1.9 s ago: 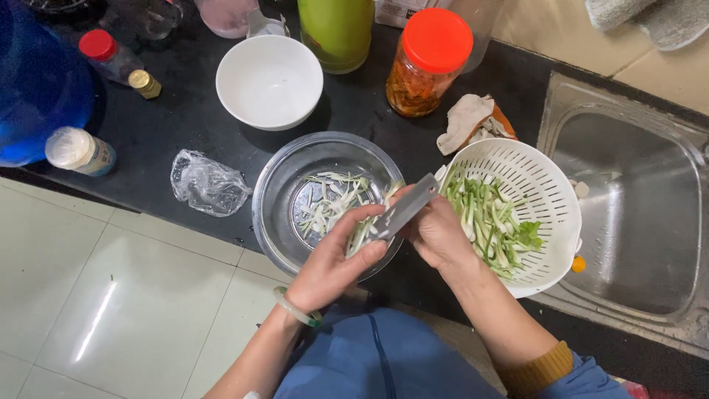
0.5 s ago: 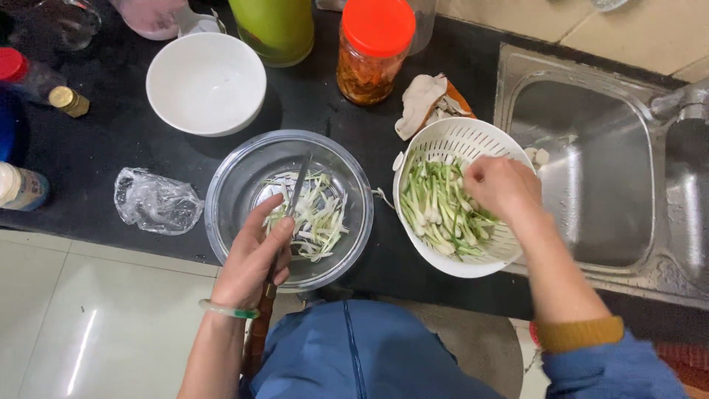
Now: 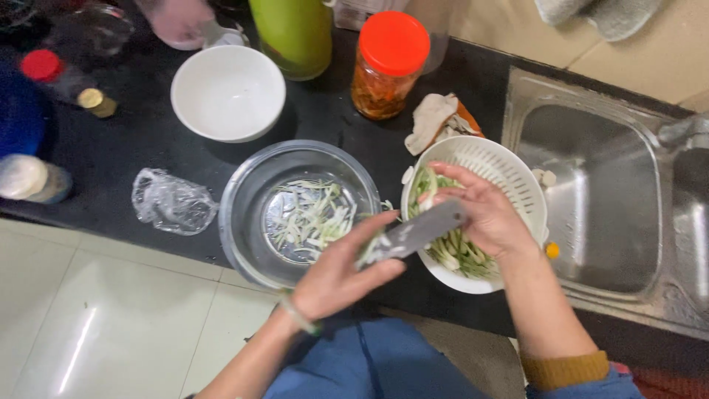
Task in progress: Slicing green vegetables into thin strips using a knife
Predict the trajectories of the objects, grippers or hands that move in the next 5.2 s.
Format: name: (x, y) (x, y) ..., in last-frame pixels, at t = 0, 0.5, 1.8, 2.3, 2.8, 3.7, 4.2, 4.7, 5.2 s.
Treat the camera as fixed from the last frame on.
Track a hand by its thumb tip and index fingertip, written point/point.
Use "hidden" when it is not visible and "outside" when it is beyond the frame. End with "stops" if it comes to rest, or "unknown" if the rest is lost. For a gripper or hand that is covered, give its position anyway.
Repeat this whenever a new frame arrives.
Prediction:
kitchen knife with wooden handle: (393, 243) (374, 234) (365, 229) (360, 233) (361, 232) (340, 216) (333, 217) (360, 228) (364, 229)
pale green scallion piece: (430, 191) (373, 192) (360, 204) (359, 204) (361, 203) (361, 223) (348, 224) (353, 200) (360, 196)
left hand: (393, 265)/(387, 210) (383, 258)/(369, 205) (357, 248)/(349, 207) (358, 256)/(352, 210) (358, 252)/(351, 208) (344, 245)/(335, 218) (339, 243)/(333, 202) (357, 253)/(349, 211) (350, 248)/(342, 205)
right hand: (443, 199)/(433, 168) (390, 214)/(374, 179) (374, 208)/(361, 189) (372, 214)/(358, 186) (373, 207)/(361, 184) (366, 227)/(358, 202) (361, 222)/(356, 212) (370, 203)/(363, 198) (374, 208)/(369, 199)

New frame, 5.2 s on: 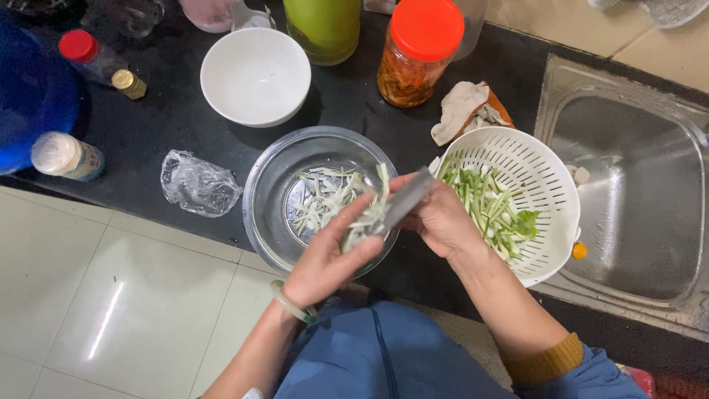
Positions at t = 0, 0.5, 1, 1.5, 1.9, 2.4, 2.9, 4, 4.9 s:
kitchen knife with wooden handle: (387, 218) (378, 207) (329, 198) (384, 212) (402, 223) (413, 216) (545, 245) (648, 272) (471, 228)
pale green scallion piece: (383, 185) (369, 215) hidden hidden hidden hidden hidden hidden hidden
thin scallion piece: hidden hidden hidden (495, 210) (403, 192) (415, 190) (523, 225) (627, 298) (460, 201)
left hand: (372, 238)/(365, 193) (371, 233)/(360, 185) (330, 211)/(309, 181) (377, 227)/(365, 185) (403, 247)/(395, 198) (415, 243)/(405, 190) (545, 266)/(546, 224) (671, 289)/(638, 245) (474, 248)/(469, 209)
right hand: (397, 197)/(392, 189) (384, 218)/(379, 209) (487, 202)/(484, 199) (499, 218)/(496, 214) (417, 192)/(411, 184) (439, 190)/(424, 182) (544, 246)/(534, 229) (649, 300)/(632, 286) (475, 198)/(463, 188)

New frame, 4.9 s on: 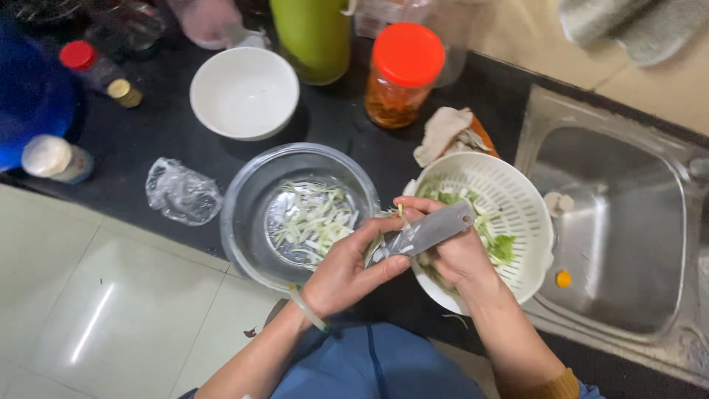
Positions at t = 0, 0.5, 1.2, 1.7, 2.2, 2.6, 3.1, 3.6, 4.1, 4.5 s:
kitchen knife with wooden handle: (403, 242) (315, 229) (311, 239) (306, 236) (313, 234) (309, 230) (308, 236) (270, 225) (290, 218) (288, 224)
thin scallion piece: (401, 214) (329, 205) (317, 208) (314, 209) (321, 217) (311, 209) (314, 221) hidden hidden hidden
left hand: (406, 262)/(402, 222) (319, 253)/(315, 212) (311, 264)/(302, 217) (306, 260)/(299, 217) (308, 257)/(306, 229) (294, 250)/(291, 221) (296, 262)/(302, 233) (265, 226)/(271, 207) (288, 224)/(295, 209) (285, 230)/(291, 215)
right hand: (413, 210)/(403, 201) (347, 201)/(338, 196) (330, 215)/(324, 208) (324, 207)/(319, 205) (326, 216)/(320, 213) (330, 215)/(322, 200) (322, 226)/(312, 213) (409, 208)/(409, 198) (467, 239)/(455, 223) (456, 234)/(453, 223)

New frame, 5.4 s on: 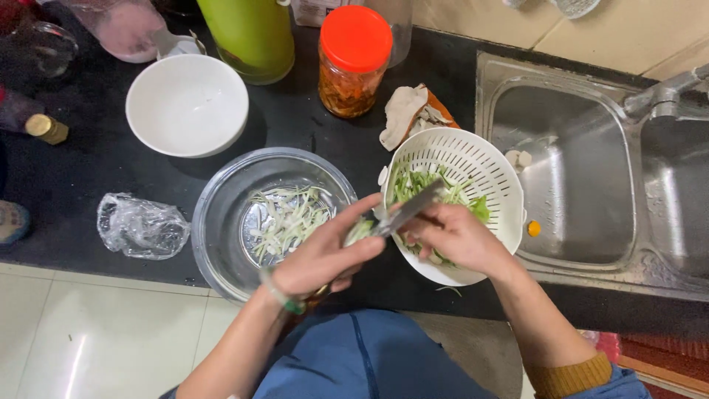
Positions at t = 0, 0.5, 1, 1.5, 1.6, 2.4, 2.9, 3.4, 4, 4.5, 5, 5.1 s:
kitchen knife with wooden handle: (382, 228) (382, 225) (359, 218) (344, 221) (346, 222) (369, 222) (364, 230) (316, 228) (334, 233) (297, 226) (333, 236) (333, 235)
scallion piece with white bulb: (403, 231) (416, 221) (400, 212) (374, 197) (374, 199) (404, 222) (389, 239) (347, 234) (354, 239) (335, 226) (334, 199) (333, 200)
left hand: (375, 241)/(379, 204) (381, 227)/(398, 199) (356, 209)/(382, 191) (336, 198)/(362, 196) (339, 201)/(360, 201) (360, 223)/(384, 207) (358, 229)/(379, 208) (308, 230)/(332, 209) (326, 231)/(352, 208) (301, 237)/(307, 214) (336, 261)/(324, 215) (335, 260)/(325, 216)
right hand: (413, 221)/(399, 213) (429, 203)/(419, 209) (526, 182)/(538, 159) (387, 202)/(386, 195) (387, 202)/(386, 197) (644, 163)/(618, 152) (396, 237)/(384, 236) (614, 166)/(617, 171) (367, 240)/(354, 238) (340, 228)/(334, 232) (341, 205)/(336, 201) (342, 204)/(338, 201)

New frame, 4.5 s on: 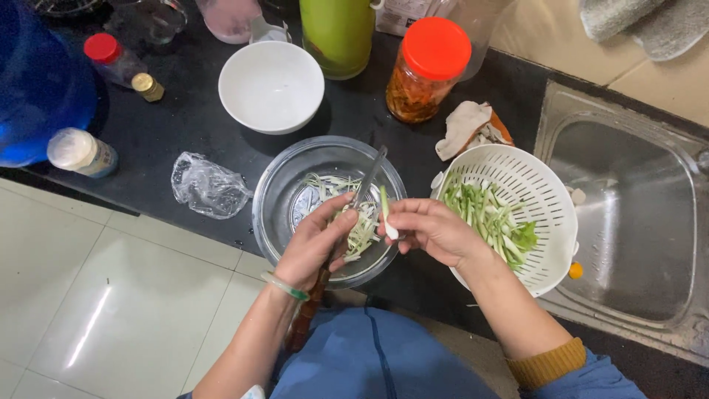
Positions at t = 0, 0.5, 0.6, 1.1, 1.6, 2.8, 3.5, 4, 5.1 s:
kitchen knife with wooden handle: (353, 207) (388, 222) (388, 221) (388, 221) (384, 226) (384, 221) (364, 205) (382, 221) (381, 222)
scallion piece with white bulb: (387, 215) (389, 191) (388, 192) (389, 196) (387, 197) (386, 191) (383, 223) (383, 197) (383, 199)
left hand: (357, 217)/(363, 199) (388, 244)/(380, 202) (388, 243)/(381, 203) (381, 237)/(378, 202) (382, 244)/(377, 209) (383, 241)/(377, 204) (368, 226)/(365, 196) (378, 242)/(374, 209) (375, 243)/(373, 216)
right hand: (392, 218)/(385, 221) (395, 197)/(390, 194) (396, 197)/(392, 194) (392, 215)/(386, 216) (398, 199)/(394, 195) (391, 197)/(384, 197) (386, 228)/(384, 232) (392, 200)/(381, 200) (394, 207)/(383, 202)

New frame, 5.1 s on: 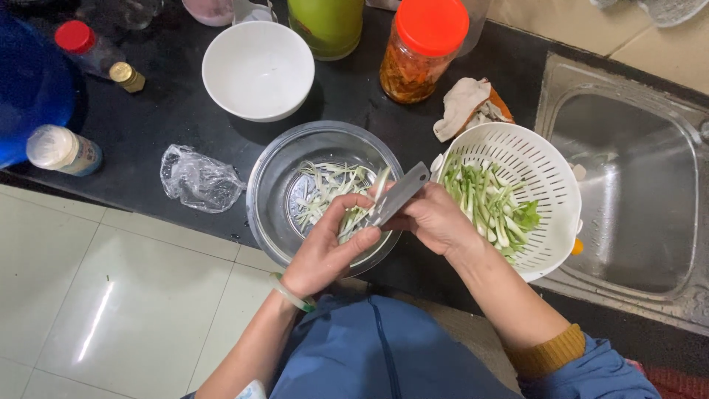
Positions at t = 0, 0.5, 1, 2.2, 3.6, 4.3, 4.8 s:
kitchen knife with wooden handle: (380, 212) (329, 198) (335, 192) (385, 214) (384, 198) (387, 206) (379, 196)
scallion piece with white bulb: (381, 186) (363, 199) hidden hidden hidden hidden hidden
short scallion piece with white bulb: hidden hidden hidden (388, 183) (384, 180) (385, 180) (383, 221)
left hand: (375, 234)/(372, 205) (329, 204)/(322, 178) (337, 199)/(325, 175) (389, 236)/(378, 191) (379, 218)/(373, 188) (387, 226)/(377, 188) (379, 218)/(370, 182)
right hand: (393, 194)/(381, 190) (366, 230)/(362, 203) (516, 231)/(507, 214) (398, 182)/(390, 163) (395, 196)/(384, 174) (402, 176)/(389, 160) (394, 220)/(376, 196)

